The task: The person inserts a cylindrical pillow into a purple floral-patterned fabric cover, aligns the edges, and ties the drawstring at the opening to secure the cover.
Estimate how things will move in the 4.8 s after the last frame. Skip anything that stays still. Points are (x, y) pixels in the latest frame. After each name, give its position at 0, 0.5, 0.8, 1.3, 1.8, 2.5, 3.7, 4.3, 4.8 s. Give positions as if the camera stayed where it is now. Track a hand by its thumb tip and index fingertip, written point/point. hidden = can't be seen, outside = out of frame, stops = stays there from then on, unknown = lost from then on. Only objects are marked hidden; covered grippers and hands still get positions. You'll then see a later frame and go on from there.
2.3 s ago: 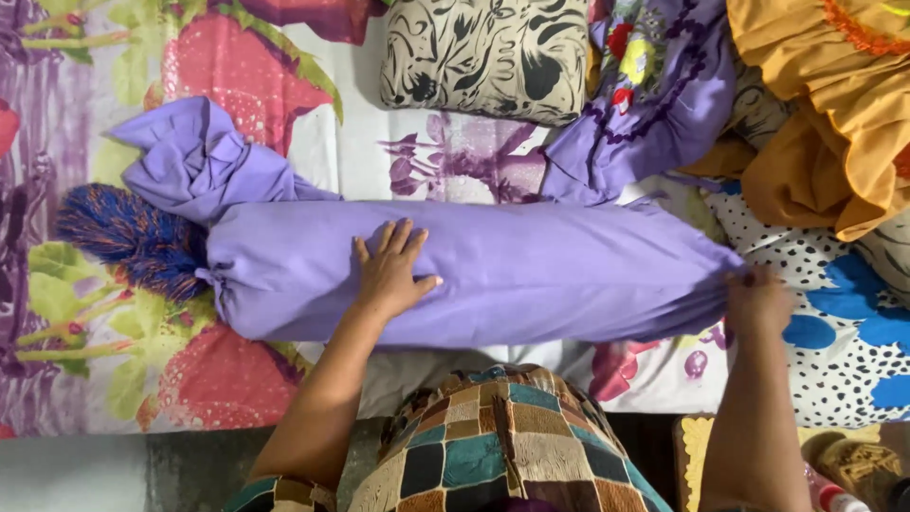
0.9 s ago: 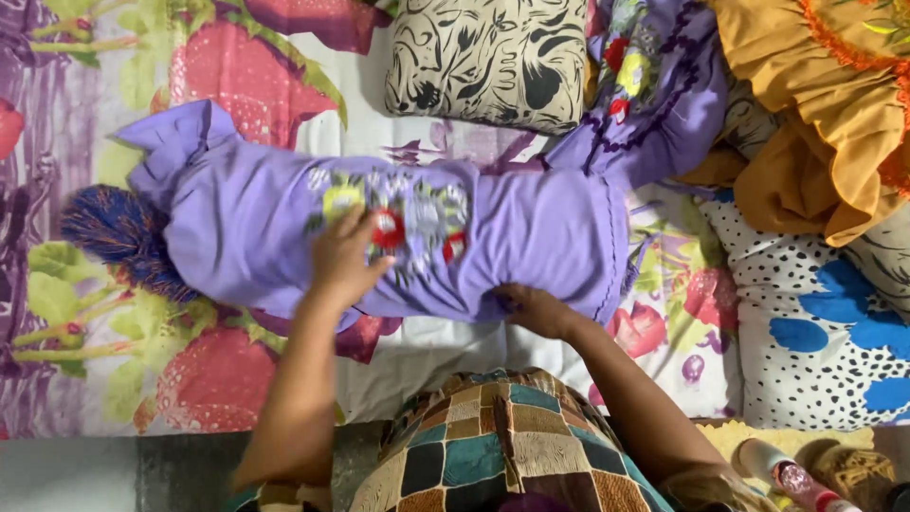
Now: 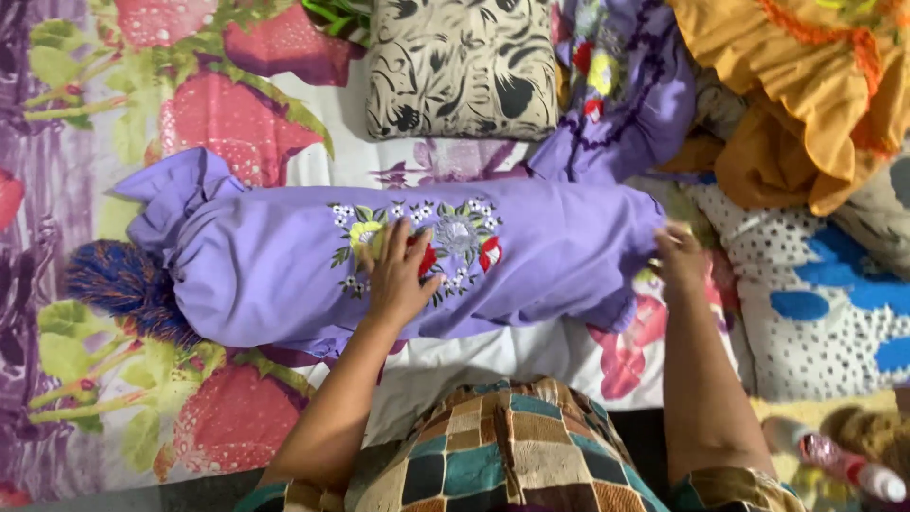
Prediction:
bolster pillow in purple embroidered drawstring cover: (412, 262) (410, 265) (401, 261) (427, 266) (439, 271) (424, 253) (420, 263) (426, 259) (430, 257)
left hand: (440, 280)/(428, 232) (489, 283)/(492, 247) (559, 287)/(578, 237) (567, 264)/(577, 253) (562, 293)/(562, 295) (622, 256)/(615, 217) (624, 248)/(622, 237) (616, 230)/(617, 226) (607, 224)/(607, 219)
right hand: (654, 230)/(663, 226) (654, 268)/(656, 265) (597, 269)/(597, 240) (614, 264)/(618, 241) (685, 256)/(683, 255) (630, 240)/(624, 235) (695, 261)/(695, 252) (645, 263)/(648, 242) (664, 241)/(663, 226)

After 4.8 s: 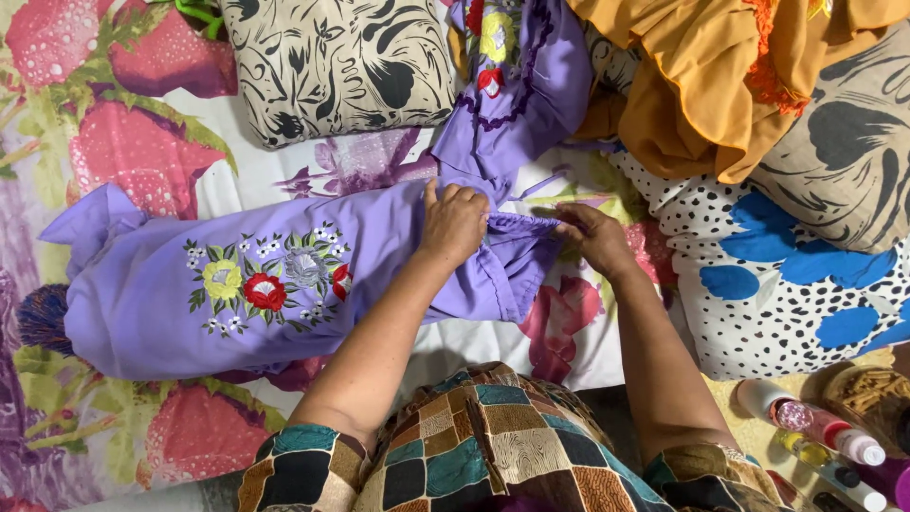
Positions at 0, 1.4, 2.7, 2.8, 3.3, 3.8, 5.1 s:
left hand: (485, 218)/(483, 213) (533, 288)/(535, 285) (509, 256)/(509, 253) (512, 258)/(513, 254) (490, 255)/(489, 253) (482, 258)/(482, 251) (514, 279)/(512, 271)
right hand: (557, 225)/(557, 208) (535, 301)/(531, 294) (561, 250)/(561, 243) (573, 250)/(574, 241) (560, 251)/(558, 245) (599, 243)/(597, 230) (570, 262)/(569, 257)

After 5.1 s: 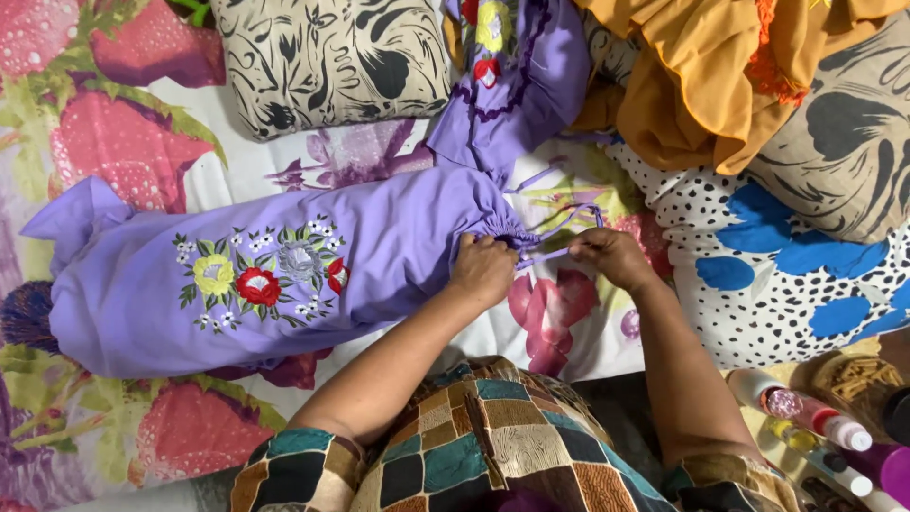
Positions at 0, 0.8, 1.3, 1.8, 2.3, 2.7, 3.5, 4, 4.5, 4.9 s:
left hand: (513, 271)/(510, 263) (520, 267)/(511, 255) (525, 263)/(520, 253) (505, 264)/(499, 247) (522, 252)/(514, 243) (505, 248)/(496, 243) (514, 247)/(515, 238) (508, 243)/(502, 237) (499, 239)/(496, 235) (462, 231)/(462, 228)
right hand: (569, 254)/(568, 249) (548, 261)/(543, 213) (566, 248)/(560, 237) (525, 254)/(519, 221) (538, 243)/(537, 243) (528, 223)/(534, 199) (521, 234)/(523, 231) (519, 250)/(513, 248) (521, 253)/(516, 239) (537, 252)/(537, 248)

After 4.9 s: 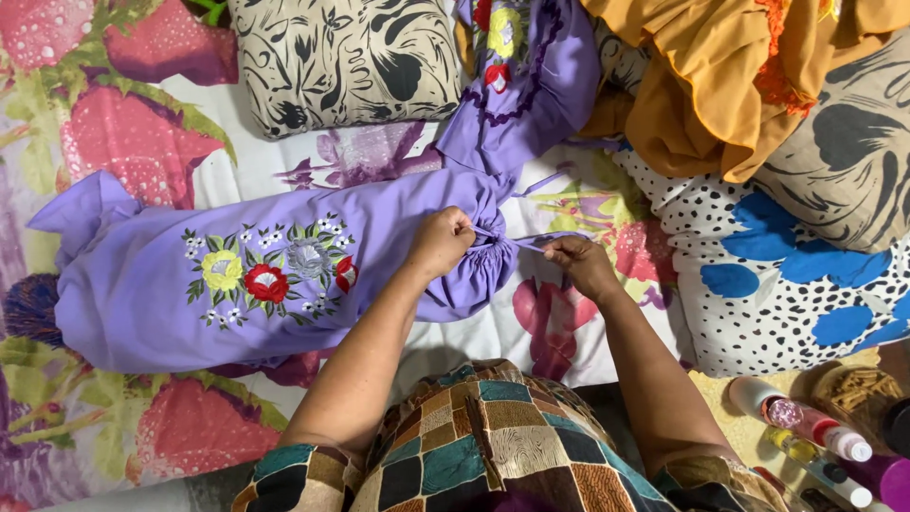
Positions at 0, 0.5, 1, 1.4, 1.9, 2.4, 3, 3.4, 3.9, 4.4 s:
left hand: (470, 235)/(470, 231) (480, 213)/(474, 192) (513, 230)/(514, 230) (511, 228)/(514, 240) (509, 230)/(512, 231) (507, 239)/(507, 231) (499, 244)/(500, 216) (503, 240)/(505, 208) (504, 243)/(508, 234) (506, 257)/(498, 245)
right hand: (543, 256)/(543, 252) (494, 252)/(500, 215) (526, 191)/(527, 197) (526, 245)/(508, 278) (524, 219)/(519, 210) (505, 215)/(519, 213) (502, 234)/(505, 228) (515, 233)/(512, 229) (527, 251)/(515, 245) (515, 258)/(510, 248)

